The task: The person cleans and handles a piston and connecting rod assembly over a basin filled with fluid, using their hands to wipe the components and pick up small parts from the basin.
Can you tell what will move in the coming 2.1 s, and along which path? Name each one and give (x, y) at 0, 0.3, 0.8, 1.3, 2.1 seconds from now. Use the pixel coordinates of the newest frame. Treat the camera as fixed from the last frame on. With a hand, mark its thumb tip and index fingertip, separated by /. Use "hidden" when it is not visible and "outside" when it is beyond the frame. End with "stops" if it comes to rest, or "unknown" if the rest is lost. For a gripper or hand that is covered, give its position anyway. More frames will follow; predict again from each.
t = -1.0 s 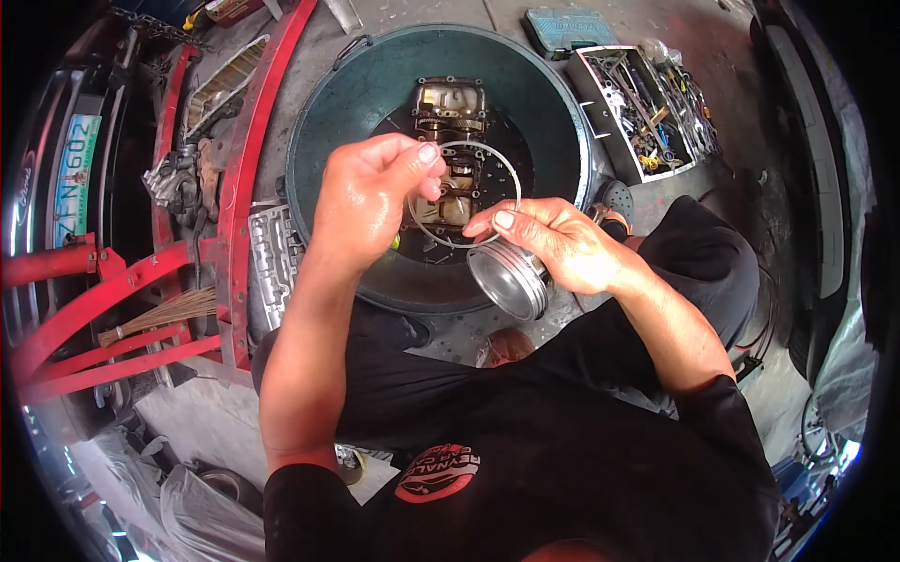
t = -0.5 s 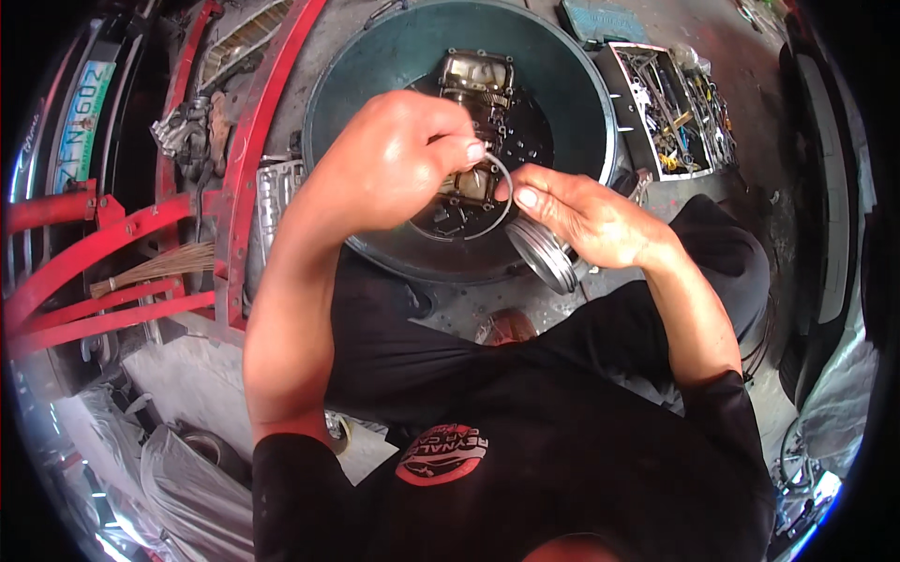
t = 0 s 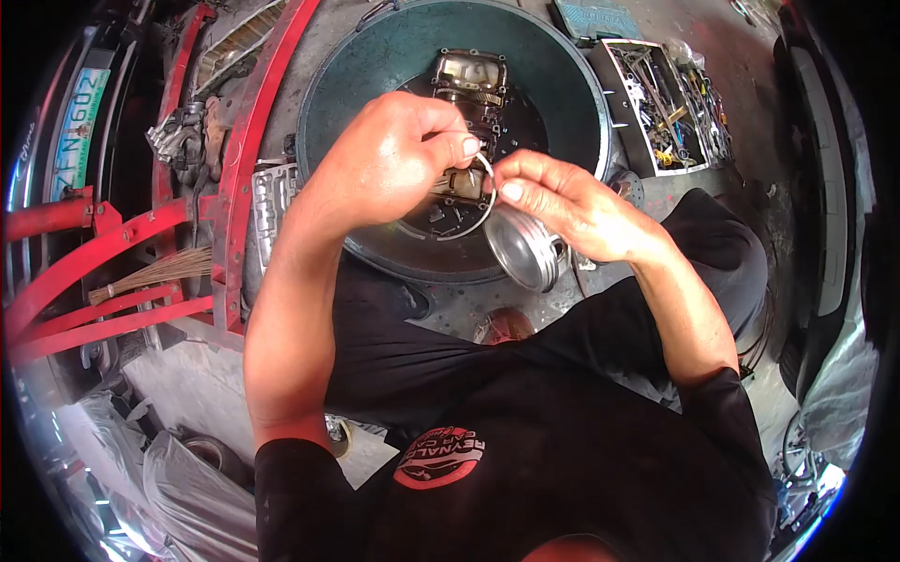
thin metal piston ring: (444, 190) (453, 176) (466, 144) (467, 133) (481, 126)
left hand: (472, 145)/(455, 158) (482, 133)/(463, 150) (429, 120)/(434, 135) (432, 179)/(426, 131) (384, 131)/(397, 90)
right hand: (508, 184)/(492, 196) (502, 194)/(488, 215) (521, 164)/(496, 187) (524, 157)/(501, 179) (541, 154)/(511, 176)

